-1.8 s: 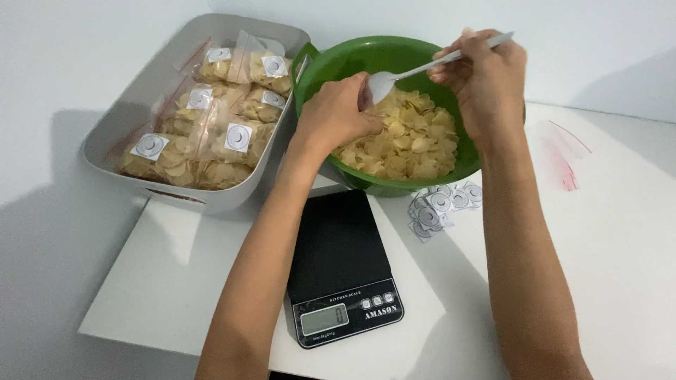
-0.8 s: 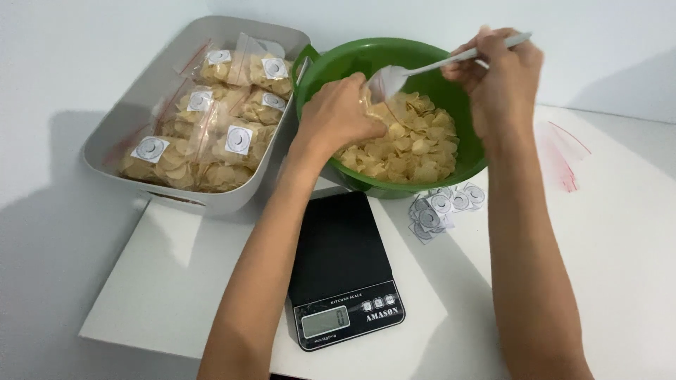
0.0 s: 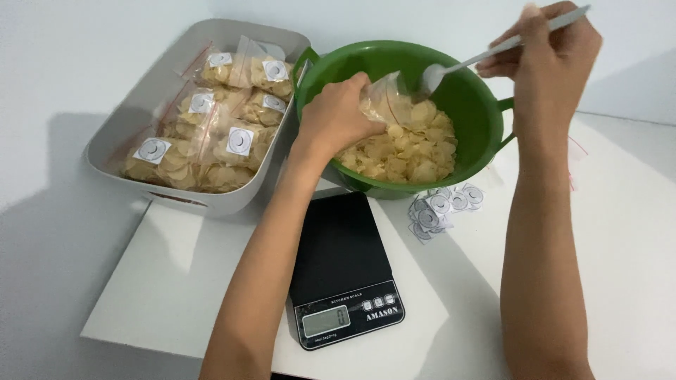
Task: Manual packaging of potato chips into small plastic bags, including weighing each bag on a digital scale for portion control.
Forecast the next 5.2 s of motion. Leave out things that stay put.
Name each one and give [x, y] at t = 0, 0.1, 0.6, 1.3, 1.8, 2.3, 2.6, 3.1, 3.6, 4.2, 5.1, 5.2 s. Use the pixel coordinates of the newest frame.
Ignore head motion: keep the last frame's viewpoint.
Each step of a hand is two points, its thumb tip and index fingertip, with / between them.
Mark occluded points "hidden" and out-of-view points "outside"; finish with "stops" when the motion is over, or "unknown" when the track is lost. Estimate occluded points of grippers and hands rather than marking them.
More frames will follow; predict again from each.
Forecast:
small clear zip bag of chips: [380, 103] [376, 97] [356, 76] [364, 216] [323, 226] [322, 234] [329, 245] stops
metal spoon: [488, 54] [495, 53] [412, 140] [419, 165] stops
left hand: [386, 129]/[368, 103] [384, 123]/[363, 97] [380, 54]/[362, 36] [366, 202]/[420, 135] [323, 224]/[320, 219] [296, 218]/[300, 221] [313, 229]/[297, 223] [311, 236]/[287, 219] [279, 238]/[280, 225] [273, 238]/[277, 229] [291, 215]/[280, 199] [291, 202]/[287, 190]
right hand: [527, 10]/[517, 38] [531, 12]/[527, 37] [412, 171]/[408, 162] [398, 160]/[397, 158] [360, 203]/[389, 140] [342, 290]/[350, 216] [353, 274]/[351, 235] [353, 283]/[346, 244] [396, 257]/[386, 236] [398, 247]/[384, 236] [402, 253]/[392, 242] [402, 257]/[391, 248]

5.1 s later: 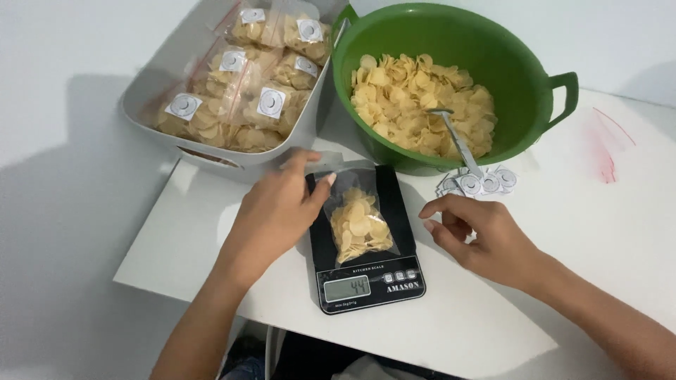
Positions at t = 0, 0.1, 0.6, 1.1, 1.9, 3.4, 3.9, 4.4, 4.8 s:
small clear zip bag of chips: [357, 217] [357, 217] [360, 218] [396, 180] [442, 35] [416, 32] [412, 24] [423, 35] [433, 64]
metal spoon: [456, 138] [456, 138] [456, 138] [456, 138] [456, 138] [454, 99] [450, 101] [508, 58] [524, 54]
left hand: [326, 180]/[313, 163] [326, 166]/[321, 155] [349, 162]/[352, 168] [397, 134]/[416, 148] [456, 97]/outside [434, 46]/[412, 3] [437, 39]/outside [444, 50]/[427, 21] [448, 88]/[429, 44]
right hand: [434, 228]/[424, 217] [433, 232]/[422, 222] [434, 248]/[421, 234] [473, 154]/[485, 96] [487, 17]/outside [485, 102]/[455, 105] [460, 100]/[453, 109] [536, 64]/[519, 70] [562, 68]/[540, 78]

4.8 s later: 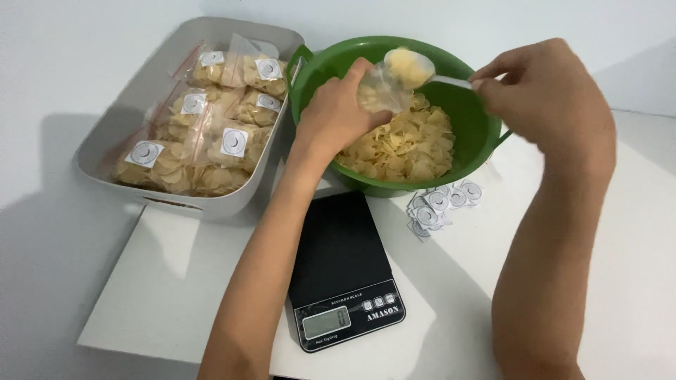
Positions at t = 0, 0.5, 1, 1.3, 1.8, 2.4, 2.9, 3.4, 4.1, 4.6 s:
small clear zip bag of chips: [378, 93] [373, 74] [361, 83] [363, 85] [367, 77] [378, 93] [381, 99] [377, 98] [366, 84] [367, 87]
metal spoon: [452, 81] [463, 102] [388, 140] [390, 139] [403, 123] [456, 86] [407, 100] [438, 112] [395, 134] [393, 126]
left hand: [396, 113]/[374, 75] [396, 83]/[367, 51] [363, 104]/[351, 77] [366, 105]/[348, 78] [378, 98]/[350, 76] [395, 114]/[358, 64] [394, 120]/[368, 71] [399, 112]/[351, 65] [373, 101]/[341, 58] [376, 105]/[341, 62]
right hand: [487, 91]/[472, 100] [509, 107]/[489, 107] [412, 133]/[394, 143] [420, 139]/[398, 144] [432, 121]/[415, 126] [492, 93]/[480, 103] [446, 95]/[426, 97] [470, 115]/[459, 114] [426, 132]/[405, 136] [425, 126]/[405, 129]

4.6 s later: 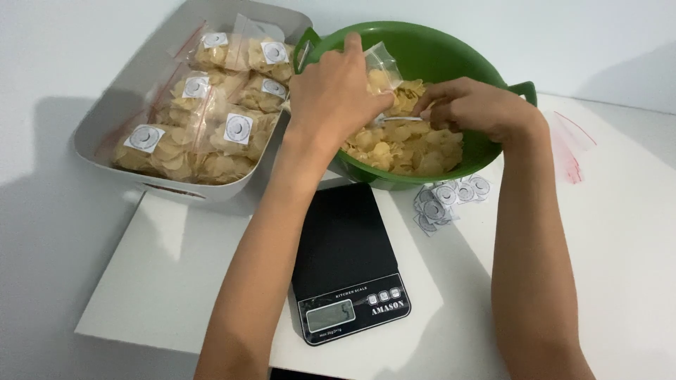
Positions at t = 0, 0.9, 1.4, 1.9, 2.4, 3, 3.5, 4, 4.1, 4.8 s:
small clear zip bag of chips: [378, 76] [385, 81] [381, 81] [381, 77] [380, 77] [381, 72] [380, 77] [391, 77] [393, 76] [384, 51]
metal spoon: [406, 118] [429, 91] [463, 68] [417, 116] [412, 127] [418, 115] [466, 82] [437, 87] [438, 85] [477, 8]
left hand: [387, 95]/[351, 48] [400, 105]/[363, 49] [391, 102]/[356, 52] [392, 97]/[354, 42] [391, 94]/[352, 42] [396, 91]/[352, 41] [393, 97]/[353, 45] [375, 99]/[364, 66] [374, 96]/[365, 72] [414, 54]/[366, 42]
right hand: [438, 119]/[416, 122] [469, 98]/[439, 92] [515, 81]/[486, 82] [448, 112]/[417, 114] [445, 124]/[419, 132] [442, 113]/[424, 121] [502, 82]/[481, 93] [467, 88]/[451, 93] [472, 89]/[460, 103] [517, 43]/[493, 26]

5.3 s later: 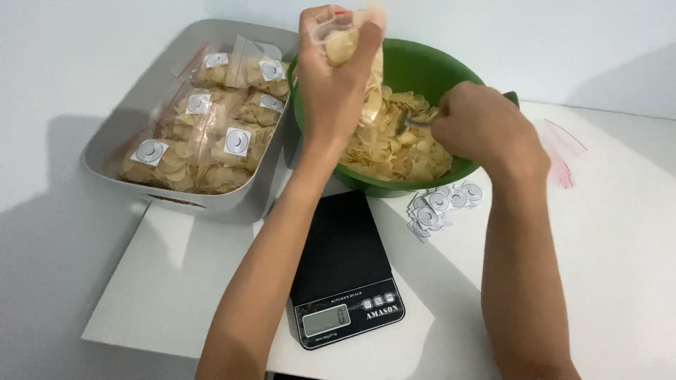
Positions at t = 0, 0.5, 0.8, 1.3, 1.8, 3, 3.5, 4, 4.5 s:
small clear zip bag of chips: [354, 61] [342, 55] [356, 53] [391, 66] [401, 89] [311, 211] [323, 252] stops
metal spoon: [417, 123] [422, 145] [425, 158] stops
left hand: [380, 29]/[353, 20] [351, 17]/[345, 10] [378, 24]/[353, 19] [361, 9]/[392, 24] [406, 41]/[409, 27] [272, 172]/[277, 225] [287, 242]/[290, 250] [289, 249]/[289, 259] [262, 245]/[261, 252]
right hand: [465, 138]/[466, 131] [455, 150]/[457, 138] [439, 117]/[444, 130] [420, 23]/[415, 39] [412, 39]/[416, 39] [314, 266]/[342, 210] [345, 278]/[336, 242] [348, 285]/[335, 237] [353, 263]/[347, 227]

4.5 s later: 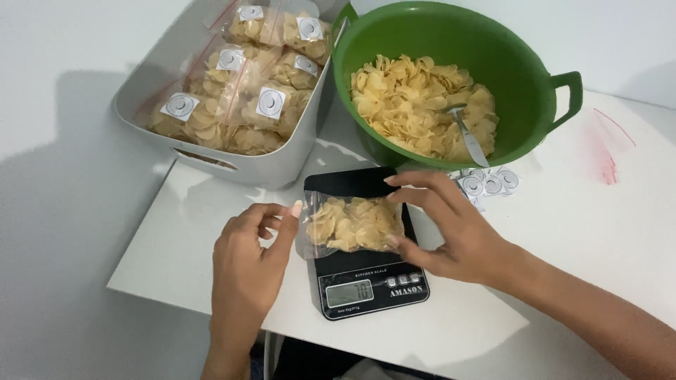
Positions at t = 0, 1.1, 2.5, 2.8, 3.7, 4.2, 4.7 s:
small clear zip bag of chips: [353, 225] [353, 225] [520, 22] [502, 2] [413, 36] [415, 49] [419, 54]
metal spoon: [468, 135] [468, 135] [468, 135] [468, 135] [550, 47] [556, 1] [534, 16]
left hand: [296, 210]/[292, 218] [296, 212]/[298, 228] outside [493, 91]/outside [440, 58]/[407, 14] [431, 81]/[423, 41] [433, 86]/[431, 59]
right hand: [391, 238]/[389, 200] [431, 205]/[436, 202] [476, 53]/outside [468, 36]/outside [552, 40]/[542, 55] outside outside

